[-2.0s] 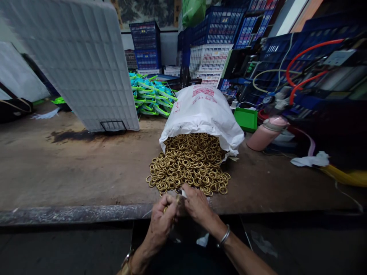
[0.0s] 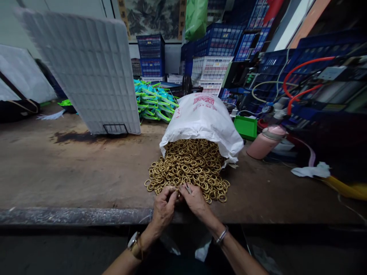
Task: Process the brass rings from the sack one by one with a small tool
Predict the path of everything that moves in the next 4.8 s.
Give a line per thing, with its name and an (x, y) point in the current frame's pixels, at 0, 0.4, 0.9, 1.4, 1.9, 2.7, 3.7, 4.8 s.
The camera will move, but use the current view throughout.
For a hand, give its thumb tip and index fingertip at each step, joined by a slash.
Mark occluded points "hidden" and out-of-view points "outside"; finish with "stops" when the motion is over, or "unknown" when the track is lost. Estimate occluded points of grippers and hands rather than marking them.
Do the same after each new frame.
small cutter with white handle: (188, 189) (186, 189) (180, 195) (182, 188) (181, 188) (179, 190) (182, 193) (171, 192)
brass ring: (178, 194) (176, 195) (173, 196) (176, 196) (170, 193) (169, 198) (168, 198) (161, 205)
left hand: (178, 191)/(180, 194) (176, 192)/(175, 198) (174, 190)/(174, 195) (175, 193)/(174, 199) (167, 188)/(168, 193) (170, 191)/(169, 194) (169, 199)/(168, 198) (163, 198)/(161, 202)
right hand: (180, 186)/(181, 196) (177, 187)/(178, 194) (182, 197)/(179, 198) (186, 193)/(182, 191) (171, 186)/(171, 192) (170, 189)/(175, 197) (176, 191)/(174, 195) (179, 191)/(176, 193)

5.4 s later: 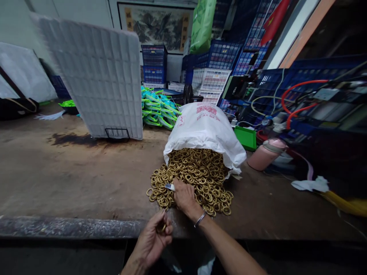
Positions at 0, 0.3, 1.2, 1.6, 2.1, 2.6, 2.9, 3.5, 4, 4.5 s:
small cutter with white handle: (170, 187) (185, 184) (190, 198) (193, 205) (186, 216) (189, 204) (177, 199) (181, 194) (190, 201) (189, 205)
brass ring: hidden (178, 186) (183, 207) (184, 213) (181, 217) (184, 219) (169, 220) hidden hidden hidden
handful of brass rings: hidden hidden hidden hidden hidden hidden (164, 238) (162, 223) hidden hidden
left hand: (164, 211)/(163, 219) (168, 201)/(167, 204) (184, 207)/(184, 210) (184, 208)/(183, 218) (186, 211)/(183, 218) (182, 220)/(180, 228) (169, 214)/(171, 220) (168, 206)/(167, 207) (179, 210)/(183, 207) (180, 208)/(178, 213)

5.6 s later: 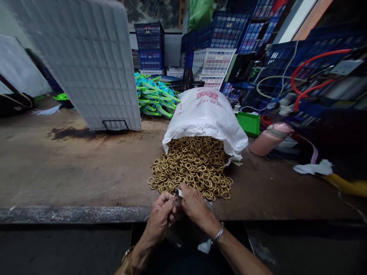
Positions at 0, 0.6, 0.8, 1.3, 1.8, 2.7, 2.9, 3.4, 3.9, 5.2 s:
small cutter with white handle: (179, 192) (175, 179) (180, 180) (191, 192) (193, 194) (185, 200) (185, 191) (170, 178) (185, 186) (188, 205)
brass ring: hidden hidden hidden (180, 195) (182, 199) (182, 206) (181, 208) hidden hidden hidden
brass ring: hidden hidden hidden hidden hidden hidden hidden hidden (178, 191) (182, 204)
handful of brass rings: hidden (164, 215) (164, 211) hidden hidden hidden (175, 229) (162, 218) (167, 212) hidden
left hand: (174, 199)/(173, 204) (169, 198)/(171, 197) (167, 194)/(169, 197) (178, 194)/(178, 198) (182, 199)/(182, 208) (184, 207)/(181, 216) (180, 208)/(181, 216) (164, 200)/(168, 203) (170, 192)/(171, 190) (183, 202)/(182, 206)
right hand: (186, 193)/(182, 192) (183, 181)/(180, 179) (184, 182)/(181, 178) (181, 190)/(184, 195) (184, 192)/(187, 200) (191, 204)/(186, 202) (192, 194)/(186, 191) (177, 178)/(175, 177) (181, 184)/(180, 184) (190, 205)/(185, 206)

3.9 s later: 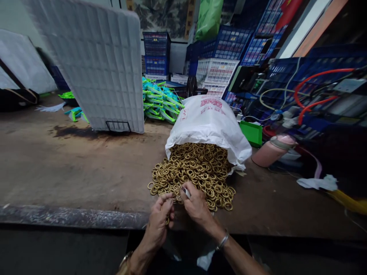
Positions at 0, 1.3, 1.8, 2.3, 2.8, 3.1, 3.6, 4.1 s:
small cutter with white handle: (187, 193) (188, 214) (192, 203) (177, 198) (184, 196) (193, 206) stops
brass ring: (179, 198) (184, 213) (189, 221) hidden hidden hidden hidden hidden
brass ring: hidden hidden hidden hidden (182, 202) (182, 203) (182, 211) (180, 208)
handful of brass rings: (167, 220) hidden hidden (171, 232) (168, 228) hidden hidden hidden
left hand: (172, 199)/(172, 197) (184, 210)/(183, 215) (186, 220)/(185, 225) (176, 214)/(179, 216) (177, 210)/(175, 209) (179, 204)/(179, 203) (181, 207)/(181, 213) (181, 210)/(180, 215)
right hand: (183, 191)/(181, 191) (191, 214)/(186, 215) (198, 209)/(191, 205) (186, 200)/(182, 197) (190, 199)/(184, 197) (187, 205)/(184, 205) (184, 201)/(185, 214) (183, 203)/(184, 210)

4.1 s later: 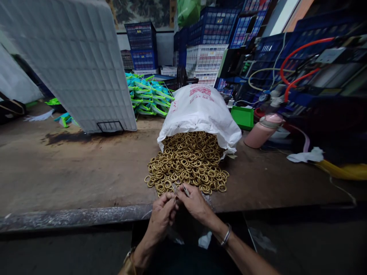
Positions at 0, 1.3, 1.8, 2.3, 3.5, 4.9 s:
small cutter with white handle: (186, 192) (190, 196) (188, 191) (190, 193) (205, 201) (191, 209)
brass ring: (175, 196) (188, 217) hidden hidden hidden hidden
brass ring: hidden hidden hidden hidden (194, 201) (186, 207)
left hand: (176, 197)/(175, 202) (186, 220)/(185, 227) (189, 217)/(189, 226) unknown
right hand: (177, 190)/(179, 197) (195, 201)/(188, 198) (187, 193)/(188, 189) (191, 194)/(190, 190) (198, 198)/(195, 198) (193, 210)/(186, 211)

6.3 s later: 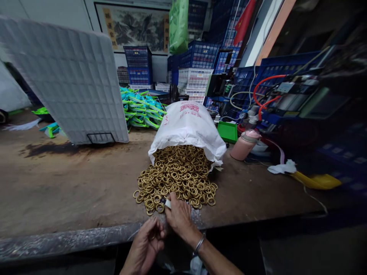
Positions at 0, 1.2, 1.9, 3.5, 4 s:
small cutter with white handle: (167, 202) (181, 214) (172, 222) (159, 206) hidden
left hand: (156, 218)/(158, 226) (172, 216)/(171, 225) (168, 214)/(167, 221) unknown
right hand: (170, 206)/(169, 201) (172, 213)/(174, 218) (176, 224)/(171, 223) (163, 217)/(165, 203) unknown

